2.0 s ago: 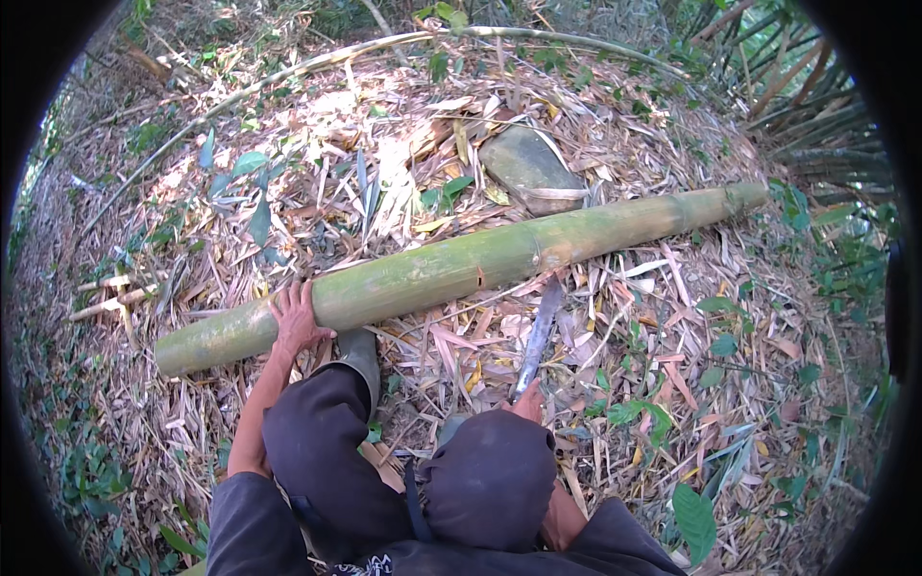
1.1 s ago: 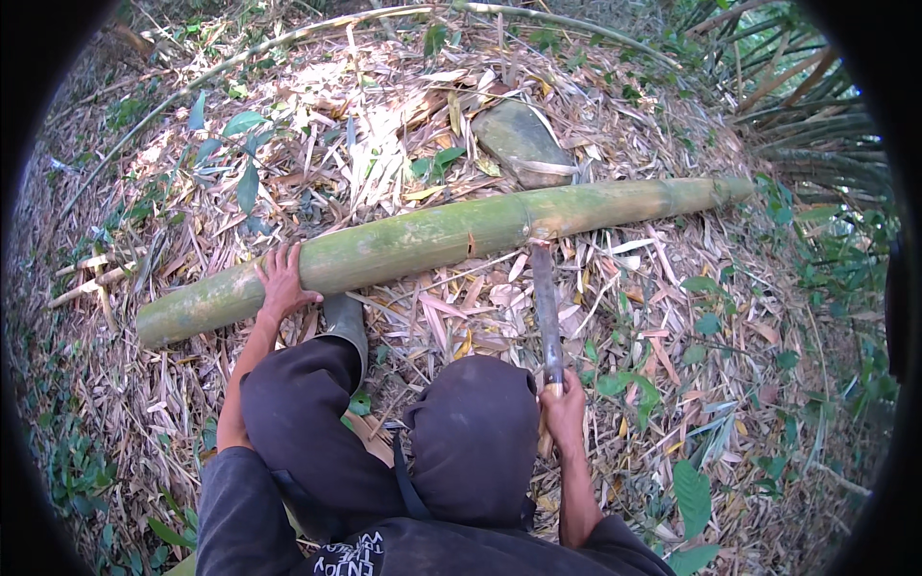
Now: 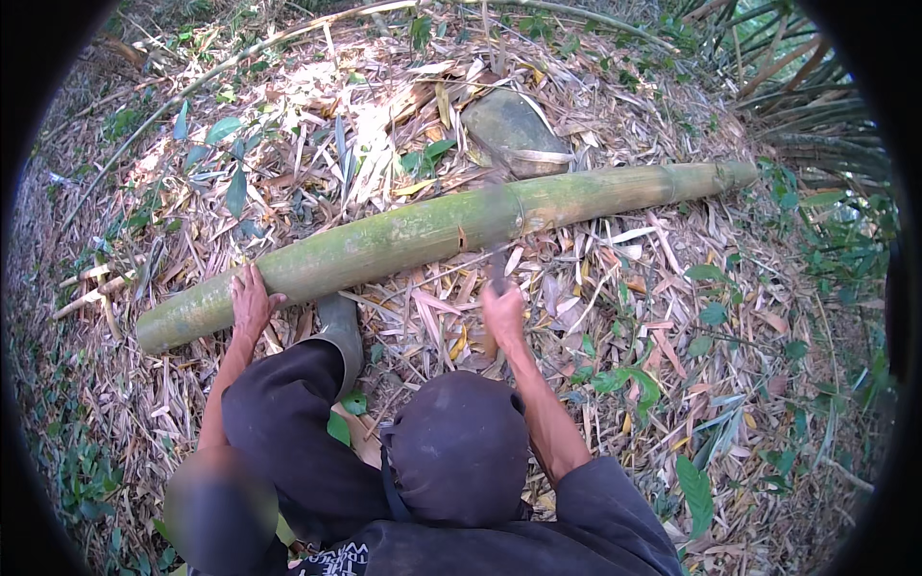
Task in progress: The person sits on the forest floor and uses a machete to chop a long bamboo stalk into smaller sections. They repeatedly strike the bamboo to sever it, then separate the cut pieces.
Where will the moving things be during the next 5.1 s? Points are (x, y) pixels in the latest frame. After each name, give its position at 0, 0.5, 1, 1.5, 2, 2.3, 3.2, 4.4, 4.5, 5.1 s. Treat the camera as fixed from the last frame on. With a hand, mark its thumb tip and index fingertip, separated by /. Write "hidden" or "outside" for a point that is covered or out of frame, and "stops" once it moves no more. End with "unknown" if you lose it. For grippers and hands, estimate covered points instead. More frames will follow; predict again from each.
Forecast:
machete: (500, 230) (606, 185) (660, 167) (541, 99) (430, 126) (462, 239) (650, 125) (694, 165) (682, 192) (672, 187)
right hand: (500, 283)/(499, 289) (514, 261)/(513, 265) (517, 227)/(526, 225) (477, 233)/(492, 226) (446, 245)/(455, 237) (480, 298)/(490, 294) (545, 208)/(548, 211) (562, 194)/(560, 202) (546, 221)/(547, 227) (534, 218)/(532, 223)

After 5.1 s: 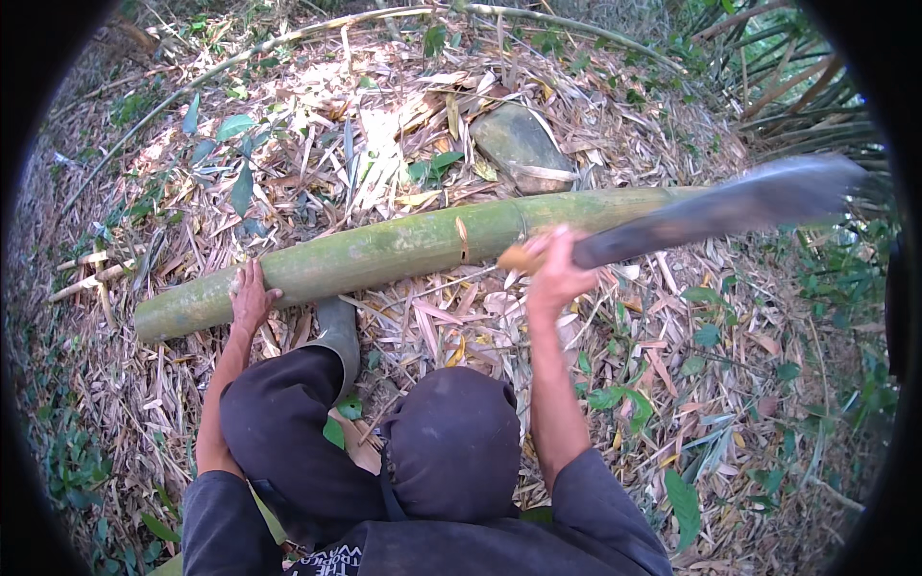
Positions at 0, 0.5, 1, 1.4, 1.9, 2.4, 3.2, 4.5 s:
machete: (684, 220) (471, 221) (471, 248) (484, 250) (481, 242) (505, 200) (475, 245) (482, 213)
right hand: (549, 241)/(546, 245) (482, 295)/(490, 290) (483, 300)/(491, 297) (492, 310)/(501, 306) (485, 300)/(494, 297) (481, 281)/(489, 274) (488, 318)/(493, 318) (487, 290)/(494, 286)

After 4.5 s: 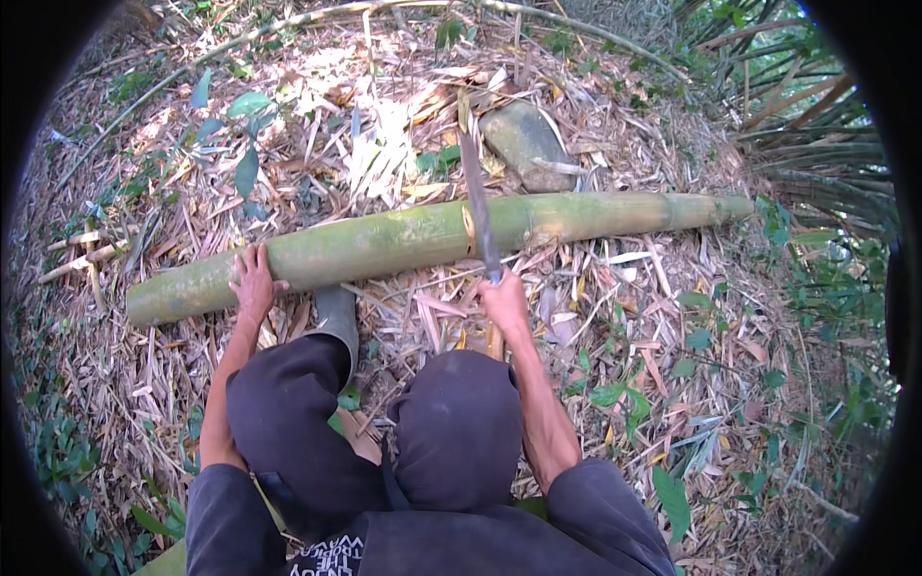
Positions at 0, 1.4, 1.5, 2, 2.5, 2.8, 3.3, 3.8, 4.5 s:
thick green bamboo stalk: hidden (441, 237) (445, 232) (427, 230) (414, 242) (438, 238) stops
machete: (480, 209) (474, 237) (471, 231) (477, 220) (483, 232) (477, 218) (589, 143) (603, 90) (515, 148)
right hand: (482, 284)/(488, 281) (478, 306)/(485, 306) (476, 303)/(484, 303) (463, 298)/(481, 283) (496, 309)/(503, 290) (481, 290)/(489, 291) (502, 240)/(518, 224) (509, 176)/(528, 171) (484, 244)/(499, 237)

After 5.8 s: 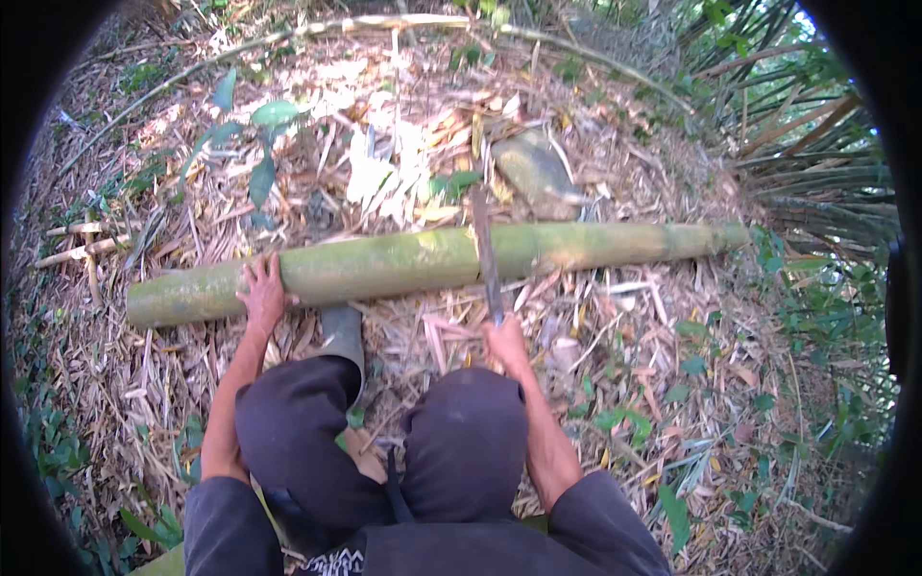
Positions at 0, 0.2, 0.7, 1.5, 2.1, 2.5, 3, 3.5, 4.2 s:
machete: (487, 256) (510, 212) (491, 243) (679, 154) (698, 147) (494, 253) (522, 233) (654, 128) (512, 260)
left hand: (292, 299)/(275, 251) (294, 303)/(277, 256) (292, 300)/(274, 254) (292, 302)/(275, 255) (292, 303)/(275, 257) (293, 302)/(280, 249) (299, 305)/(290, 248) (291, 306)/(280, 253) (304, 304)/(294, 250)
right hand: (485, 322)/(489, 319) (509, 282)/(515, 283) (491, 302)/(494, 313) (590, 205)/(593, 211) (591, 199)/(592, 208) (495, 306)/(494, 309) (517, 293)/(527, 289) (530, 203)/(539, 199) (517, 297)/(526, 299)

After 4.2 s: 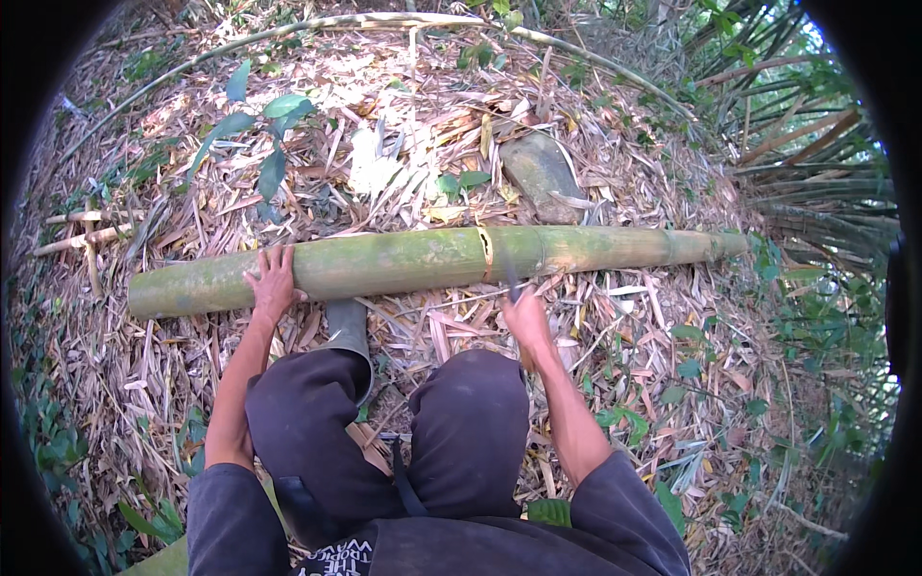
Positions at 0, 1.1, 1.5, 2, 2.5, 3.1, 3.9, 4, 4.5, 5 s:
thick green bamboo stalk: (455, 256) (415, 256) (449, 256) (456, 256) (419, 262) (440, 264) (450, 257) (449, 262) (456, 265) (442, 261)
machete: (507, 259) (557, 328) (535, 358) (524, 361) (509, 318) (509, 318) (509, 318) (509, 318) (511, 342) (543, 341)
left hand: (299, 302)/(289, 248) (308, 291)/(298, 237) (293, 301)/(286, 243) (295, 300)/(289, 241) (314, 237)/(300, 242) (386, 240)/(378, 268) (362, 274)/(342, 235) (355, 287)/(337, 244) (330, 314)/(308, 255) (307, 315)/(284, 252)
right hand: (511, 296)/(520, 298) (484, 361)/(493, 356) (506, 418)/(514, 415) (499, 422)/(503, 426) (453, 286)/(450, 297) (422, 250)/(409, 270) (412, 299)/(406, 297) (437, 318)/(435, 311) (463, 410)/(466, 406) (475, 415)/(479, 410)

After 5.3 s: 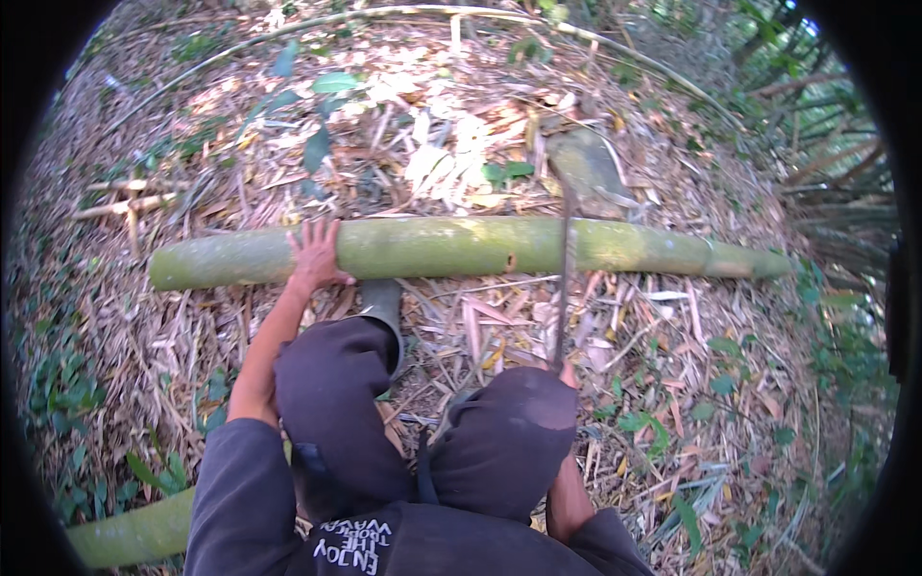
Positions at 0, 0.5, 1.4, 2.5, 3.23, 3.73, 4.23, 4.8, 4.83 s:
machete: (563, 285) (521, 204) (549, 264) (520, 257) (516, 255) (565, 210) (667, 190) (522, 247) (515, 263)
right hand: (537, 365)/(545, 361) (519, 303)/(530, 294) (523, 331)/(523, 331) (518, 330)/(518, 326) (519, 332)/(525, 333) (513, 292)/(526, 285) (518, 265)/(529, 261) (511, 301)/(519, 296) (512, 315)/(519, 311)

